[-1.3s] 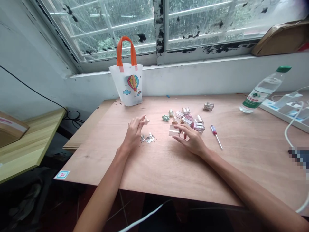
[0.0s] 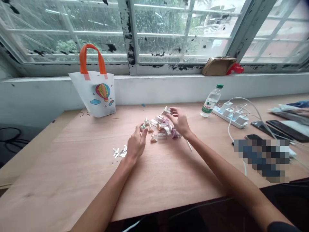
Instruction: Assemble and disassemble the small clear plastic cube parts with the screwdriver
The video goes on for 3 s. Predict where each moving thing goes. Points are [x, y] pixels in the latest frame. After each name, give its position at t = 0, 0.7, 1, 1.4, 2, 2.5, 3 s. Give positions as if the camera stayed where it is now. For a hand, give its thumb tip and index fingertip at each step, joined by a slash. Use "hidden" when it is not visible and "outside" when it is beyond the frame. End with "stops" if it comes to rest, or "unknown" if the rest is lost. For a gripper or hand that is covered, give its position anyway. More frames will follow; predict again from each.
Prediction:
clear plastic cube shell: [167, 111] [152, 135] [154, 135] [149, 141] [149, 147] stops
small translucent cube insert: hidden hidden [122, 130] [121, 148] [119, 134] [120, 143] [119, 129]
left hand: [147, 129]/[145, 125] [148, 134]/[150, 131] [125, 136]/[125, 128] [121, 150]/[125, 141] [117, 140]/[122, 134] [119, 142]/[121, 134] [116, 130]/[119, 128]
right hand: [167, 116]/[169, 111] [151, 139]/[150, 129] [155, 139]/[155, 129] [150, 145]/[149, 135] [148, 151]/[146, 140] [147, 152]/[144, 144] [147, 152]/[144, 144]

